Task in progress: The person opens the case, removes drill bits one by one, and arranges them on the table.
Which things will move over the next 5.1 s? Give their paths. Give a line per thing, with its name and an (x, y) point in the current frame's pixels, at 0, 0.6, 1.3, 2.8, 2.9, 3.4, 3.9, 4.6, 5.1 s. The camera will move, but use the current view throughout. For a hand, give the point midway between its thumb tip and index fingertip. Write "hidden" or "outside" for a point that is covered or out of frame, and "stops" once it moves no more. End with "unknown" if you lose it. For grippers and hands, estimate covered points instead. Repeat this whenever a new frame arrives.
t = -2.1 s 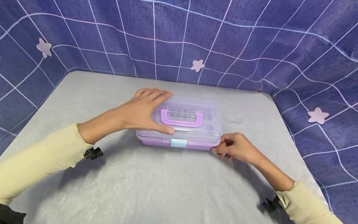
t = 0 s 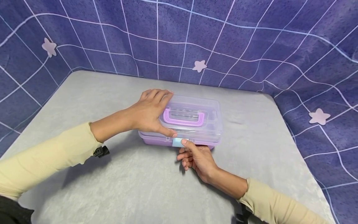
purple plastic case with clear lid: (181, 123) (180, 123) (180, 122) (181, 122) (181, 122) (181, 120) (181, 116) (182, 109) (183, 109)
left hand: (171, 114) (171, 113) (167, 110) (142, 111) (142, 111) (144, 100) (145, 87) (149, 74) (146, 69)
right hand: (177, 147) (176, 150) (190, 152) (217, 121) (217, 120) (219, 112) (223, 102) (220, 82) (221, 80)

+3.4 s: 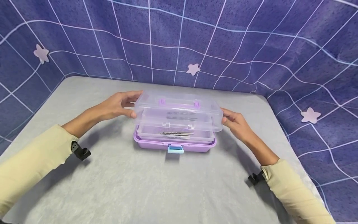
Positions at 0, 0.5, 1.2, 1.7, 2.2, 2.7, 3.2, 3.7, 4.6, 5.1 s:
purple plastic case with clear lid: (176, 123) (176, 118) (177, 112) stops
left hand: (138, 104) (139, 91) (143, 78) (140, 73) (142, 74) (143, 85) (143, 87) (143, 89) (144, 92) (142, 93)
right hand: (213, 114) (217, 103) (213, 84) (214, 82) (212, 88) (207, 89) (206, 89) (205, 92) (204, 96) (207, 97)

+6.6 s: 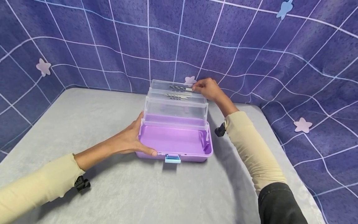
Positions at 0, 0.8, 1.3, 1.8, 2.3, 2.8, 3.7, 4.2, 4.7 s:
metal twist drill bit: (182, 88) (183, 88) (186, 84) (196, 83) (206, 84) (218, 88) (226, 110) stops
right hand: (189, 88) (191, 88) (194, 86) (203, 84) (214, 86) (226, 91) (233, 111) (232, 110) (230, 109)

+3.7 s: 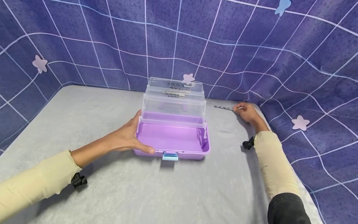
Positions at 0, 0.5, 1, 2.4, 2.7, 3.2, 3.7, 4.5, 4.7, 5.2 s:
metal twist drill bit: (179, 85) (179, 85) (179, 85) (179, 85) (179, 85) (179, 85) (184, 83) (193, 83) (196, 83) (205, 83)
right hand: (231, 109) (230, 109) (229, 107) (198, 84) (190, 86) (186, 88) (192, 86) (201, 85) (205, 86) (215, 86)

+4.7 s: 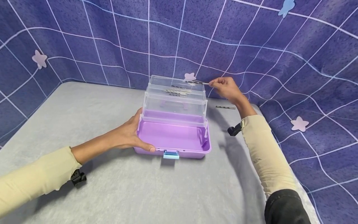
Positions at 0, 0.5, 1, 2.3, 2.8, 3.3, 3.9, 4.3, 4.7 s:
metal twist drill bit: (198, 82) (207, 83) (216, 87) (223, 109) stops
right hand: (206, 85) (217, 86) (225, 90) (229, 111) (229, 111) (230, 110) (226, 103) (218, 94) (212, 89)

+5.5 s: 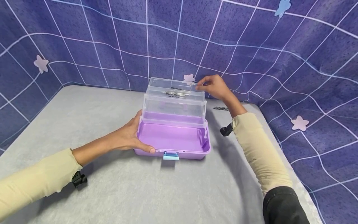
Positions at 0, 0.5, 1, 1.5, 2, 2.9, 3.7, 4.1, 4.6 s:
metal twist drill bit: (181, 89) (181, 89) (182, 87) (187, 84) (193, 83) (207, 87) (220, 100) (222, 109) (224, 111)
right hand: (193, 87) (186, 87) (187, 89) (192, 85) (199, 85) (212, 91) (226, 101) (227, 110) (228, 112)

